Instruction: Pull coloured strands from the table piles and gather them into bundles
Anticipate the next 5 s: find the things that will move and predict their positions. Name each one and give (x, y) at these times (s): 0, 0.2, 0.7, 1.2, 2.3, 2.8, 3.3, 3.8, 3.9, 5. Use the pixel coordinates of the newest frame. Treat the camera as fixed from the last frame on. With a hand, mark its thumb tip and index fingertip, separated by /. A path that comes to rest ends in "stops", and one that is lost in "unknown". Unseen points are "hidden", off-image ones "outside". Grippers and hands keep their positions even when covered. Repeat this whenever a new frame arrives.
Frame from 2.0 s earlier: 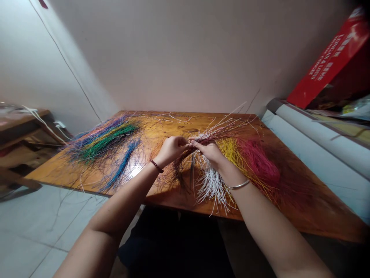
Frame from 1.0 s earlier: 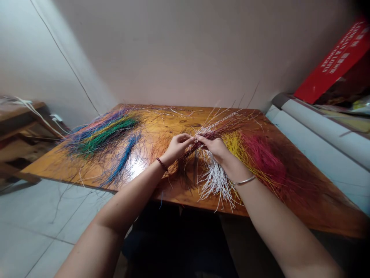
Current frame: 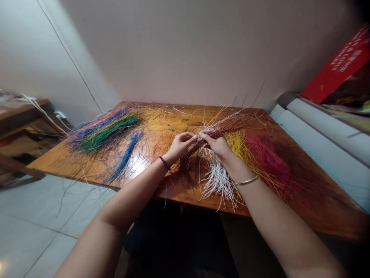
left hand: (200, 138)/(197, 140) (199, 137)/(197, 140) (198, 136)/(196, 139) (199, 138)/(198, 139) (197, 141)/(194, 144) (199, 141)/(196, 141) (197, 138)/(197, 141) (200, 141)/(198, 142) (199, 139)/(198, 142) (189, 133)/(187, 138)
right hand: (199, 134)/(200, 134) (199, 134)/(200, 133) (200, 134)/(200, 134) (199, 134)/(200, 134) (197, 136)/(197, 136) (199, 135)/(198, 135) (200, 135)/(198, 134) (200, 135)/(198, 134) (201, 134)/(198, 134) (208, 130)/(205, 130)

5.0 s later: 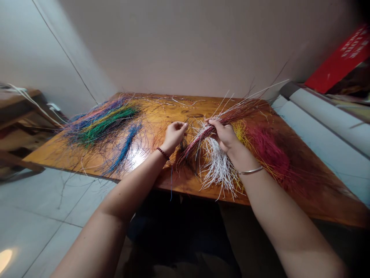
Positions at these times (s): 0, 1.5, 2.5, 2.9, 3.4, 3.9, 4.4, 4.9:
left hand: (189, 124)/(187, 129) (119, 133)/(119, 135) (199, 121)/(197, 126) (204, 131)/(201, 134) (201, 126)/(199, 132) (198, 125)/(198, 129) (202, 128)/(199, 131) (201, 126)/(198, 131)
right hand: (208, 121)/(206, 121) (204, 126)/(201, 126) (200, 125)/(199, 125) (200, 125)/(198, 125) (200, 127)/(200, 124) stops

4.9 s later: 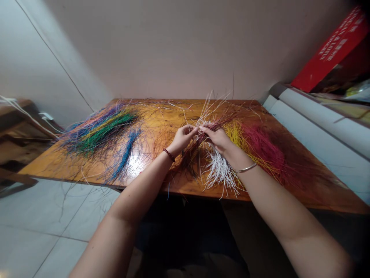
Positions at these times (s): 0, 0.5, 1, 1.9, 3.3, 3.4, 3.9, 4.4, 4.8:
small bunch of pale strands: (195, 127) (190, 126) stops

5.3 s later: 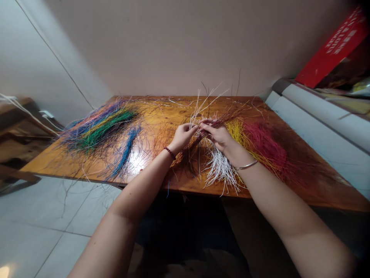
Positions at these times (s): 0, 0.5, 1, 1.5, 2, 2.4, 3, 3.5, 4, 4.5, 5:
small bunch of pale strands: (191, 125) (191, 125) (188, 122) (190, 124) (193, 124) (189, 122) (183, 119) (172, 119) (171, 117) (153, 120) (161, 121)
left hand: (202, 126)/(198, 133) (203, 127)/(199, 131) (194, 121)/(192, 127) (204, 130)/(199, 131) (202, 129)/(198, 132) (197, 123)/(192, 130) (190, 116)/(191, 126) (176, 112)/(178, 119) (171, 109)/(176, 119) (145, 112)/(153, 116) (154, 114)/(158, 116)
right hand: (200, 125)/(202, 123) (201, 125)/(203, 122) (200, 125)/(202, 122) (201, 124)/(203, 122) (200, 124)/(203, 122) (202, 123)/(204, 121) (201, 123)/(202, 122) (202, 123)/(203, 122) (203, 122)/(204, 122) (205, 120)/(207, 119) (209, 115)/(205, 117)

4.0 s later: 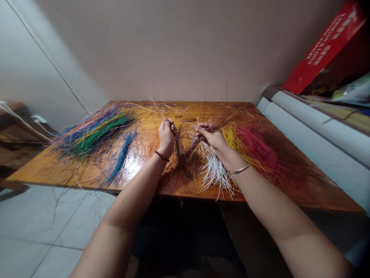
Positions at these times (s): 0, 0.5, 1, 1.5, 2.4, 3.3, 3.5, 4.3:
reddish-brown strand bundle: (205, 131) (207, 130) (204, 133) (198, 138) (195, 143) (204, 136) (210, 130) (197, 117)
small bunch of pale strands: (166, 123) (149, 125) (157, 127) (165, 124) (168, 124) (152, 125) (147, 124) (146, 122)
left hand: (166, 115)/(172, 125) (141, 119)/(149, 122) (150, 120)/(154, 122) (161, 118)/(161, 123) (166, 117)/(168, 122) (147, 116)/(149, 122) (141, 118)/(143, 123) (140, 116)/(140, 121)
right hand: (197, 128)/(199, 128) (199, 126)/(201, 125) (204, 121)/(200, 122) (190, 135)/(188, 130) (185, 146)/(183, 145) (196, 135)/(196, 135) (202, 130)/(203, 132) (199, 103)/(201, 109)

